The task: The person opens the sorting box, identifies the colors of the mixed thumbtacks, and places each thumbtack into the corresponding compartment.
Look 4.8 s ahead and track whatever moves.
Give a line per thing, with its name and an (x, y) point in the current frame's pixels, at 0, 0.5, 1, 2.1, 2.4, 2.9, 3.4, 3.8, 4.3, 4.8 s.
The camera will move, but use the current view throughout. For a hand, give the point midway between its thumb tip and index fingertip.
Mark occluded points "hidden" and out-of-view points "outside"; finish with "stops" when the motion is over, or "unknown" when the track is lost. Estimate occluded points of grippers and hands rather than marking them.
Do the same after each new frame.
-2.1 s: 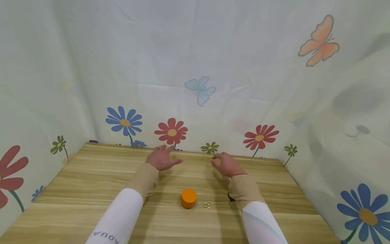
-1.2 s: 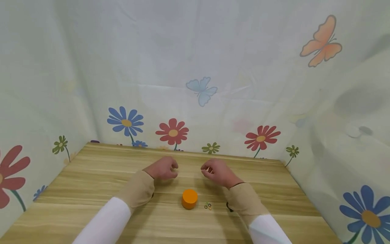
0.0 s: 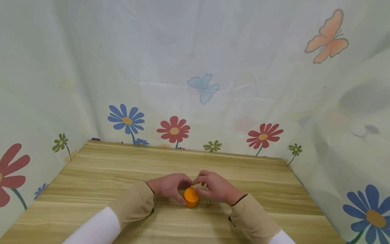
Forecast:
left hand: (194, 191) (196, 195) (196, 197) stops
right hand: (196, 186) (194, 188) (194, 189) (191, 197) stops

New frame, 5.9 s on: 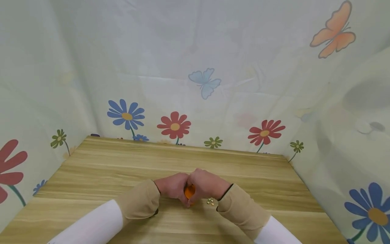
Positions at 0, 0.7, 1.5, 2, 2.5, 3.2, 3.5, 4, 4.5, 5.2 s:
right hand: (194, 195) (193, 195) (192, 196) (192, 196) (193, 195) (193, 194) (195, 192) (195, 193) (196, 192) (198, 187)

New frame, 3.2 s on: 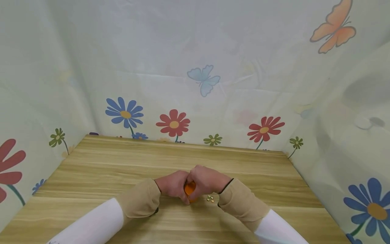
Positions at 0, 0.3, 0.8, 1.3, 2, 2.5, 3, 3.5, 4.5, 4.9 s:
round orange tin lid: (191, 188) (191, 187) (191, 187) (193, 187) (196, 185) (199, 178) (208, 176) (209, 176) (211, 178) (211, 178)
right hand: (193, 192) (195, 190) (195, 190) (195, 189) (197, 185) (201, 178) (210, 176) (210, 174) (212, 178) (212, 178)

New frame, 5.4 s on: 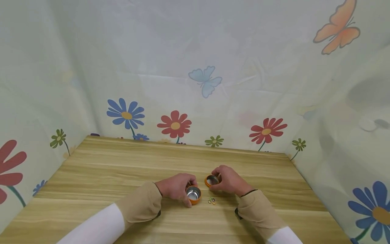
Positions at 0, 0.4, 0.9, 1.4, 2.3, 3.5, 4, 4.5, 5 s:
green thumbtack: (210, 198) (210, 198) (210, 198) (210, 198) (210, 197) (211, 196) (208, 190) (205, 182) (204, 179)
right hand: (213, 180) (211, 177) (210, 184) (212, 189) (213, 193) (214, 192) (210, 188) (208, 182) (207, 179)

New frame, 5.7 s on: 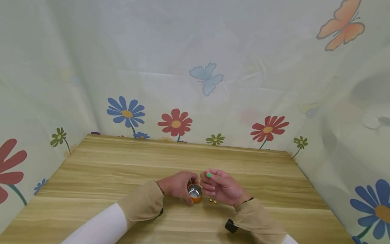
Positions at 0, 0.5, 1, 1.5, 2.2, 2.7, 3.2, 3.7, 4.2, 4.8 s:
green thumbtack: (208, 175) (206, 174) (206, 176) (207, 176) (206, 178) (197, 178) (194, 179) (196, 187) hidden hidden
right hand: (212, 176) (208, 176) (209, 176) (210, 176) (207, 178) (202, 179) (199, 178) (199, 186) stops

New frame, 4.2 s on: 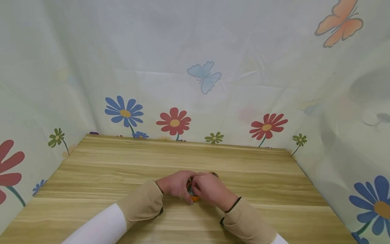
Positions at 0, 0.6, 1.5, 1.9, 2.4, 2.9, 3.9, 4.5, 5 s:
right hand: (197, 186) (197, 187) (198, 187) (197, 188) (196, 187) (201, 182) (217, 191) stops

